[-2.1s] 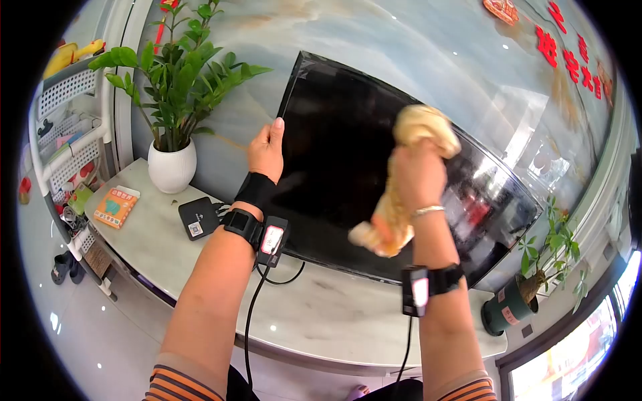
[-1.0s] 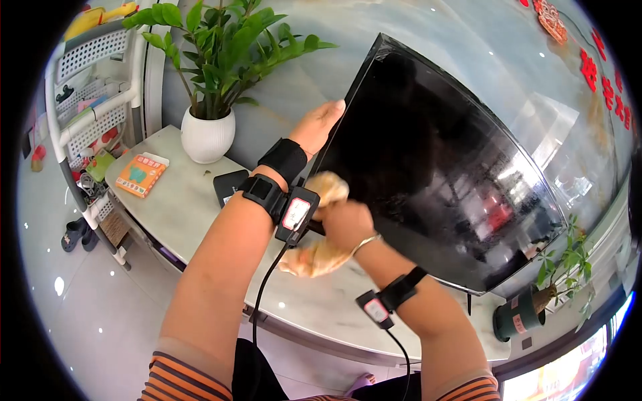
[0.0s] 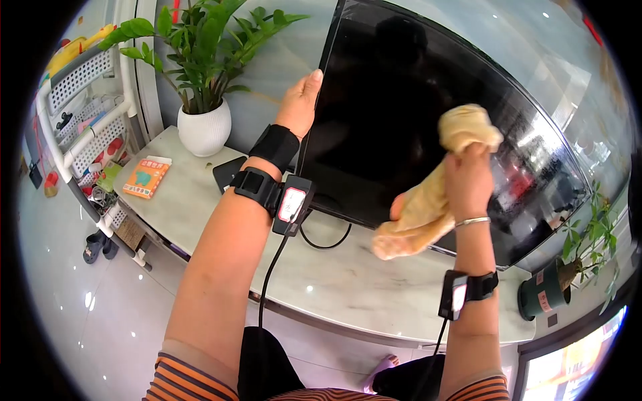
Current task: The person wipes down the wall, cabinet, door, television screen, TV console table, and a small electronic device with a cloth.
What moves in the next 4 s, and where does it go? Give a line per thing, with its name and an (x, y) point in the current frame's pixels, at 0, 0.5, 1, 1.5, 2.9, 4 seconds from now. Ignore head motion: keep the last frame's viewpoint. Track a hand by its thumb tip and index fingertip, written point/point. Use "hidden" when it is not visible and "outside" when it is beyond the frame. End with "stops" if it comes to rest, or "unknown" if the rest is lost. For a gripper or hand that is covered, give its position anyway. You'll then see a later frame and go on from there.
yellow and orange cloth: (436, 185) (406, 200) (374, 220) (341, 224) (486, 221) (431, 224)
black flat-screen television: (431, 125) (439, 137) (444, 138) (441, 136) (454, 149) (463, 160)
left hand: (319, 71)/(321, 77) (316, 71)/(319, 77) (317, 72)/(317, 78) (319, 71)/(319, 83) (306, 72)/(302, 75) (301, 71)/(305, 76)
right hand: (438, 161)/(447, 152) (414, 204)/(416, 193) (383, 216)/(384, 200) (346, 221)/(349, 210) (524, 209)/(524, 214) (438, 248)/(440, 248)

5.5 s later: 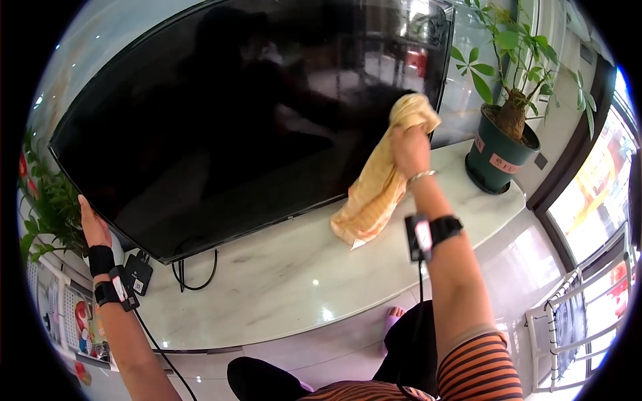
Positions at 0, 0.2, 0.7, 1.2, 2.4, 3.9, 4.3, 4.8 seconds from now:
yellow and orange cloth: (381, 175) (389, 189) (375, 201) (280, 229) (318, 261) (387, 234) (437, 212) (436, 210)
black flat-screen television: (266, 118) (267, 121) (246, 120) (244, 120) (253, 114) (253, 114) (253, 114) (249, 102)
left hand: (81, 198)/(92, 188) (81, 198)/(92, 187) (81, 197)/(93, 187) (82, 196)/(93, 187) (149, 273)/(140, 264) (196, 312)/(189, 301) (186, 195)/(173, 161) outside
right hand: (395, 130)/(401, 141) (405, 141)/(406, 150) (379, 173)/(384, 183) (240, 252)/(254, 255) (384, 227)/(390, 212) (412, 240)/(406, 218) (467, 220)/(464, 204) (468, 223)/(468, 205)

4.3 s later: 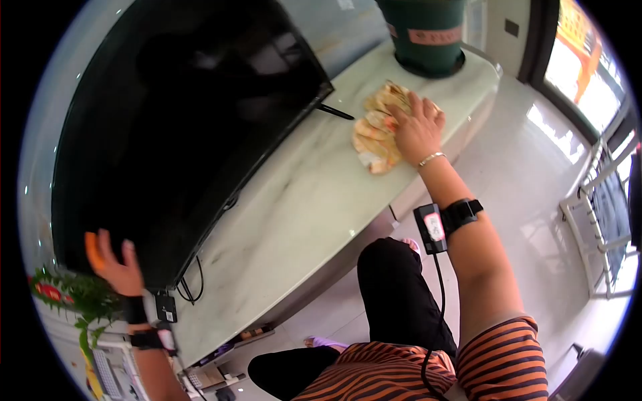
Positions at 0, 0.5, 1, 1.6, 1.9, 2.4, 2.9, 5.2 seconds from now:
yellow and orange cloth: (383, 127) (379, 127) (379, 126) (377, 128) (378, 126) (329, 122) (332, 129) (232, 271)
black flat-screen television: (176, 125) (169, 130) (171, 125) (166, 128) (163, 123) (166, 126) (178, 129) (181, 140)
left hand: (123, 243)/(103, 230) (72, 106)/(69, 89) (89, 47)/(114, 17) (78, 54)/(101, 24) (67, 62)/(87, 28) (59, 74)/(78, 40) (76, 52)/(80, 43) (85, 36)/(74, 59)
right hand: (405, 124)/(393, 106) (408, 127)/(396, 106) (400, 127)/(398, 109) (402, 129)/(400, 110) (396, 132)/(397, 110) (333, 126)/(330, 113) (328, 133)/(324, 120) (238, 260)/(234, 257)

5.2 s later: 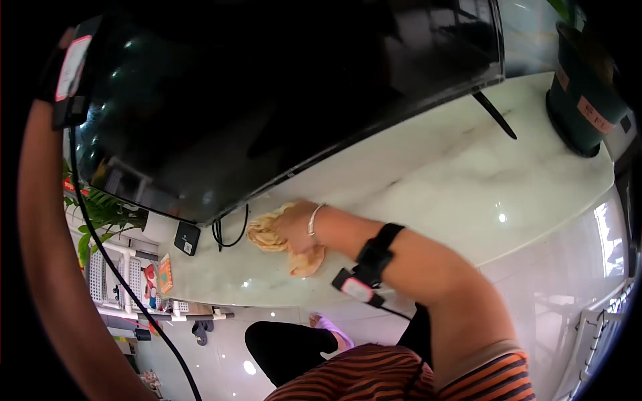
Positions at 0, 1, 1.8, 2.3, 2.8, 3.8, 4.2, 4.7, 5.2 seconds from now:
yellow and orange cloth: (279, 237) (371, 155) (317, 285) (422, 143) (326, 210) (487, 214) (491, 213) (486, 222) (536, 115)
black flat-screen television: (271, 65) (269, 64) (282, 53) (279, 49) (283, 53) (302, 57) (297, 56) (284, 62) (284, 62)
right hand: (297, 239)/(292, 230) (334, 174)/(335, 146) (337, 310)/(326, 301) (417, 142)/(423, 121) (336, 255)/(341, 227) (500, 246)/(493, 229) (501, 248)/(494, 231) (497, 256)/(492, 236) (543, 121)/(547, 103)

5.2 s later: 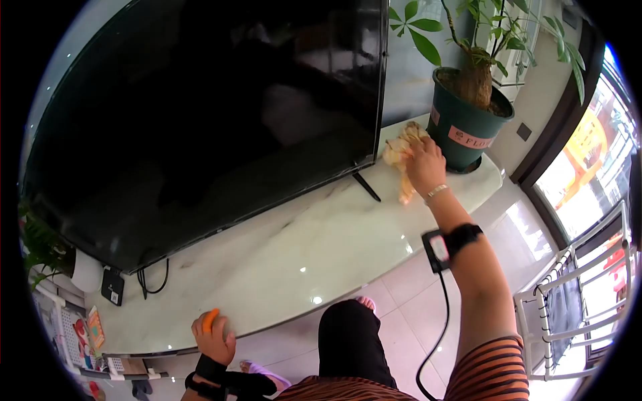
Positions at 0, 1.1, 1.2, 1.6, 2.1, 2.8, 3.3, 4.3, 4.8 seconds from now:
yellow and orange cloth: (403, 153) (513, 250) (502, 229) (414, 227) (344, 309) (480, 192) (480, 195) (248, 295) (217, 273)
left hand: (230, 334)/(223, 321) (231, 336)/(222, 320) (231, 335)/(223, 320) (231, 333)/(220, 321) (226, 335)/(215, 328) (227, 331)/(220, 320) (226, 332)/(220, 319) (223, 334)/(210, 323) (182, 368)/(170, 362)
right hand: (410, 156)/(413, 142) (517, 238)/(521, 229) (514, 216)/(520, 200) (406, 245)/(407, 233) (367, 305)/(346, 291) (461, 198)/(476, 182) (466, 199)/(478, 185) (256, 332)/(243, 317) (219, 296)/(214, 274)

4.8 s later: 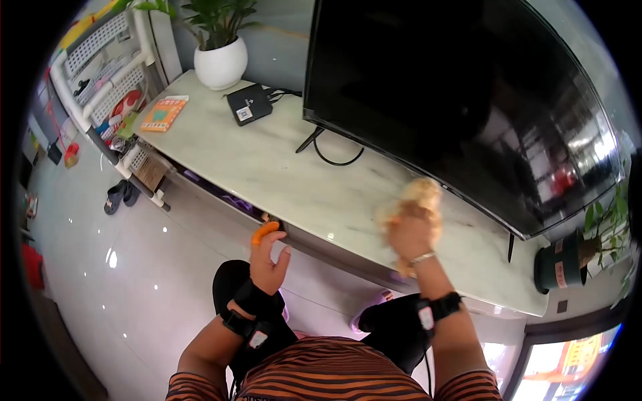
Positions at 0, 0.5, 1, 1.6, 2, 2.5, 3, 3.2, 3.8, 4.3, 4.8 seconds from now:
yellow and orange cloth: (413, 209) (365, 216) (392, 213) (394, 209) (388, 209) (284, 187) (238, 114) (254, 112) (244, 104) (232, 111) (249, 100)
small black set-top box: (249, 104) (249, 104) (249, 104) (255, 104) (259, 118) (271, 122) (238, 123) (247, 117) (247, 124) (259, 138) (251, 126)
left hand: (287, 249)/(283, 234) (247, 272)/(237, 257) (248, 183)/(241, 162) (250, 122)/(250, 85) (246, 155)/(241, 115) (252, 127)/(249, 112) (235, 123)/(236, 114) (235, 122)/(235, 114) (235, 125)/(235, 116) (236, 128)/(237, 117) (235, 123)/(233, 113)
right hand: (394, 224)/(405, 206) (374, 231)/(375, 208) (396, 244)/(398, 218) (398, 241)/(400, 215) (395, 232)/(397, 213) (288, 199)/(291, 177) (237, 107)/(248, 97) (259, 103)/(266, 93) (247, 98)/(250, 91) (228, 103)/(233, 98) (243, 93)/(252, 85)

